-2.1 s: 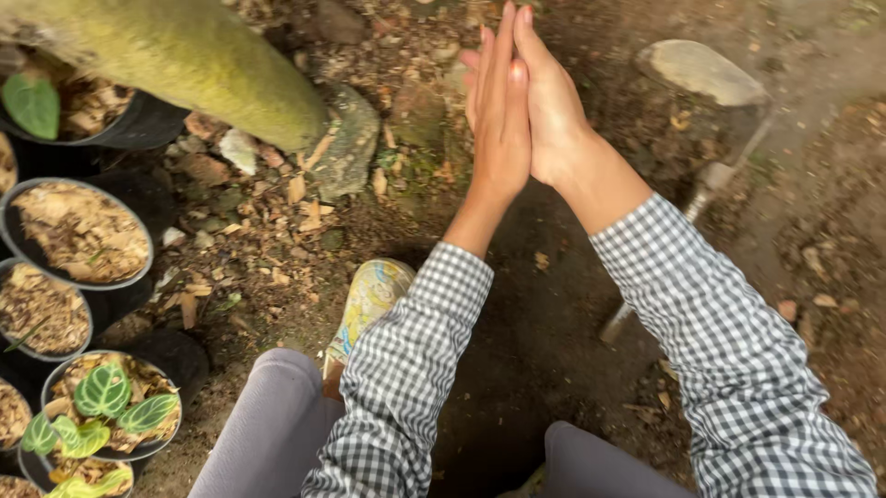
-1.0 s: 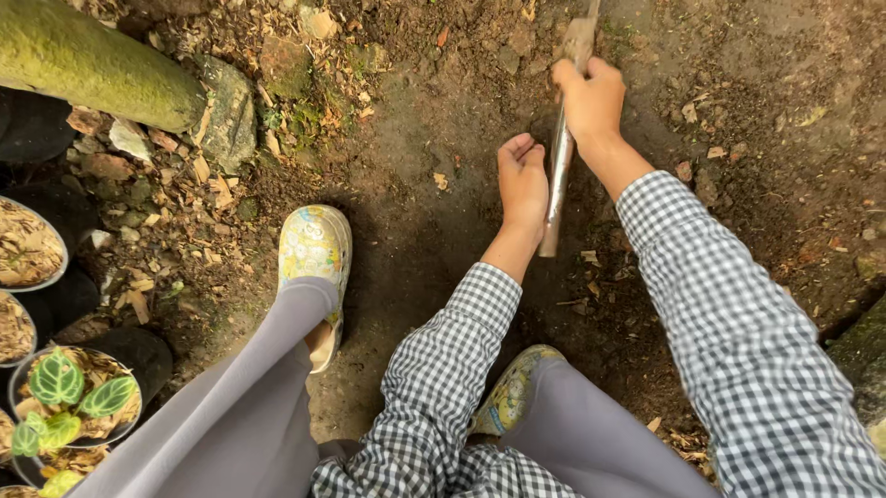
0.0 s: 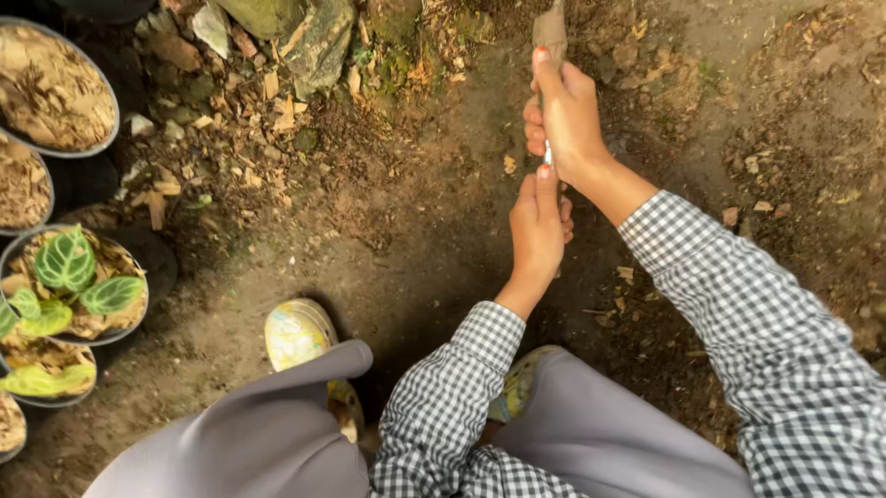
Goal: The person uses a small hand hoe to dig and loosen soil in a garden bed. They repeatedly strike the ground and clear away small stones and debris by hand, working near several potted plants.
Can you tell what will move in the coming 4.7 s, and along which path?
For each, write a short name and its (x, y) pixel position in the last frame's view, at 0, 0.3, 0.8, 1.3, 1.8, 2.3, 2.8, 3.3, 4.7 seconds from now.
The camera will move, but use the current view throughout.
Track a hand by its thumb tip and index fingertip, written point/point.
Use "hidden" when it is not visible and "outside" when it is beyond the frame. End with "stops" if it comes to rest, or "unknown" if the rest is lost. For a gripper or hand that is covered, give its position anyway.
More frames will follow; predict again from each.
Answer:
small metal hand hoe: (550, 41) (515, 25) (496, 51) (509, 56) (525, 78) (534, 90) (536, 167) (540, 172) (558, 179)
left hand: (545, 165)/(563, 190) (511, 152)/(535, 173) (505, 166)/(524, 187) (520, 176)/(543, 193) (534, 184)/(561, 201) (538, 185)/(562, 201) (540, 190)/(564, 200) (538, 190)/(562, 199) (567, 196)/(585, 206)
right hand: (539, 50)/(539, 82) (502, 31)/(507, 69) (486, 54)/(496, 90) (495, 68)/(504, 93) (505, 75)/(515, 98) (507, 71)/(516, 96) (516, 70)/(522, 102) (510, 86)/(514, 111) (526, 85)/(529, 108)

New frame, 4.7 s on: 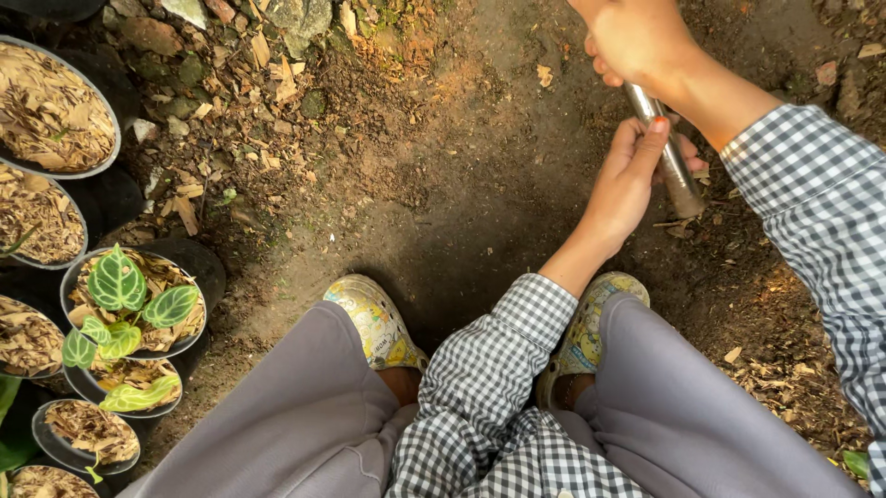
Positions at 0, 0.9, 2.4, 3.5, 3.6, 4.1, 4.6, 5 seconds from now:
small metal hand hoe: (641, 100) (656, 73) outside outside outside outside outside outside
left hand: (659, 118)/(680, 125) (685, 111)/(694, 115) (753, 120)/(768, 135) (759, 145)/(753, 163) (774, 159)/(766, 175) (692, 77)/(693, 88) (779, 172)/(782, 180) (811, 232)/(806, 228)
right hand: outside/(592, 22) outside outside/(777, 12) outside outside/(763, 10) outside outside/(771, 40) outside/(884, 79)

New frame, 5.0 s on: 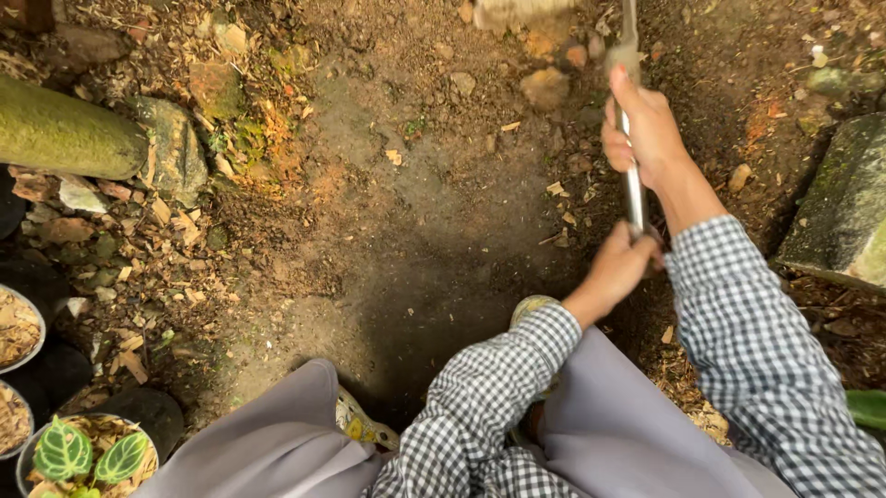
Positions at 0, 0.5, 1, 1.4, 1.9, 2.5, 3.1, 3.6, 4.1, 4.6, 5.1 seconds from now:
small metal hand hoe: (624, 66) outside (481, 30) (492, 64) (561, 103) (625, 168) (539, 154) (527, 152) stops
large brown stone: (545, 89) (545, 89) (545, 89) (545, 89) (545, 89) (545, 89) (545, 89) (628, 146) (626, 139) (617, 137) (405, 148)
left hand: (652, 236)/(650, 232) (465, 106)/(483, 126) (471, 126)/(495, 146) (504, 162)/(525, 164) (582, 247)/(582, 238) (582, 314)/(568, 309) (550, 233)/(546, 211) (591, 165)/(598, 129) (596, 170)/(599, 131) (587, 167)/(575, 108) (379, 143)/(364, 107)
right hand: (614, 71)/(613, 120) (461, 5)/(446, 30) (465, 29)/(466, 72) (488, 68)/(494, 117) (564, 132)/(568, 156) (613, 219)/(603, 227) (646, 148)/(646, 138) (611, 152)/(632, 138) (601, 147)/(618, 140) (610, 137)/(630, 117) (427, 133)/(428, 110)

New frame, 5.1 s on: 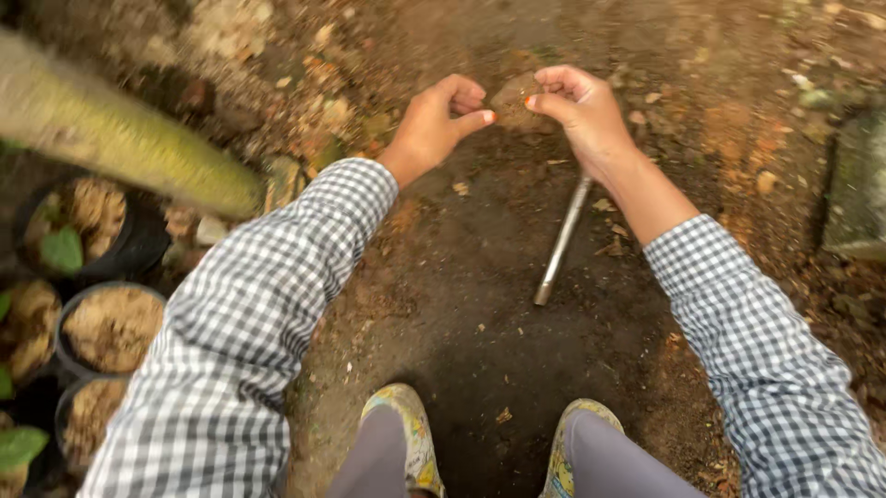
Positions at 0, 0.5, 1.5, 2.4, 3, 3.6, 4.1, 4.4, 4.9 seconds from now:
small metal hand hoe: (583, 187) (583, 187) (583, 187) (607, 174) (616, 154) (526, 117) (592, 135) (509, 127) (559, 151)
large brown stone: (519, 104) (285, 134) hidden hidden hidden hidden hidden hidden hidden
left hand: (488, 120)/(475, 97) (277, 159)/(288, 153) (250, 155)/(247, 146) (595, 236)/(566, 218) (615, 241)/(598, 235) (568, 207)/(554, 196) (635, 226)/(633, 223) (554, 207)/(545, 200) (605, 229)/(610, 226)
right hand: (530, 102)/(530, 86) (310, 130)/(318, 120) (255, 133)/(263, 144) (630, 175)/(624, 180) (592, 171)/(591, 175) (529, 118)/(527, 146) (595, 141)/(605, 170) (509, 124)/(523, 154) (564, 162)/(574, 178)

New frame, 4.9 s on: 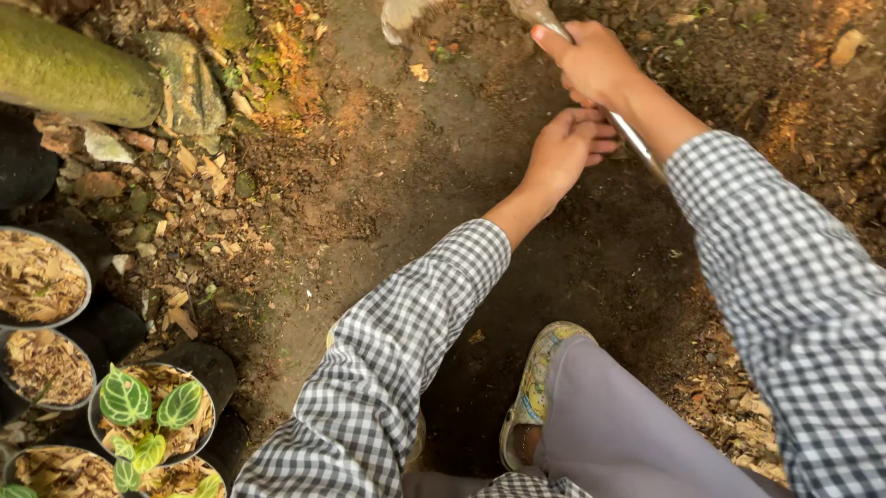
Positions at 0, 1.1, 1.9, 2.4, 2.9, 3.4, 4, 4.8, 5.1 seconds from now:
small metal hand hoe: (534, 14) (617, 32) outside outside outside (860, 13) (853, 49) (796, 78) (793, 80)
left hand: (587, 119)/(594, 114) (623, 66)/(633, 59) (711, 90)/(694, 90) (759, 132)/(738, 148) (797, 120)/(792, 124) (735, 171)/(728, 174) (710, 194)/(702, 199) stops
right hand: (536, 30)/(550, 52) (621, 45)/(638, 42) (703, 15)/(697, 51) outside/(772, 22) outside (795, 59)/(761, 73) (785, 91)/(757, 109) outside outside

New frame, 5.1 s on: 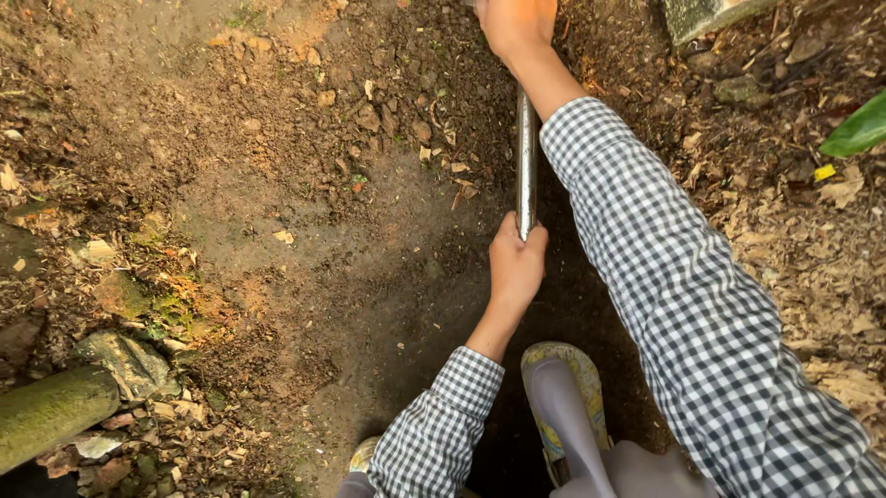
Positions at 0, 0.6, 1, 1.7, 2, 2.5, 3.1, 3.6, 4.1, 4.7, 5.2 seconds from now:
small metal hand hoe: (526, 104) (536, 74) (535, 79) (507, 133) (476, 109) (377, 109) outside outside (483, 8) (487, 47) (523, 48)
left hand: (541, 227)/(536, 231) (558, 207)/(526, 162) (556, 203)/(533, 180) (526, 212)/(528, 206) (533, 225)/(540, 230) (440, 199)/(451, 193) (461, 126)/(473, 147) (454, 113)/(467, 130) (509, 175)/(520, 186) (517, 190)/(526, 200) (527, 198)/(532, 207)
right hand: (484, 2)/(496, 8) (707, 67)/(728, 60) (608, 95)/(611, 105) (498, 112)/(504, 139) (473, 132)/(489, 158) (368, 100)/(386, 131) (439, 29)/(430, 43) (431, 26)/(431, 15) (493, 77)/(488, 68) (499, 103)/(494, 82) (518, 102)/(522, 74)

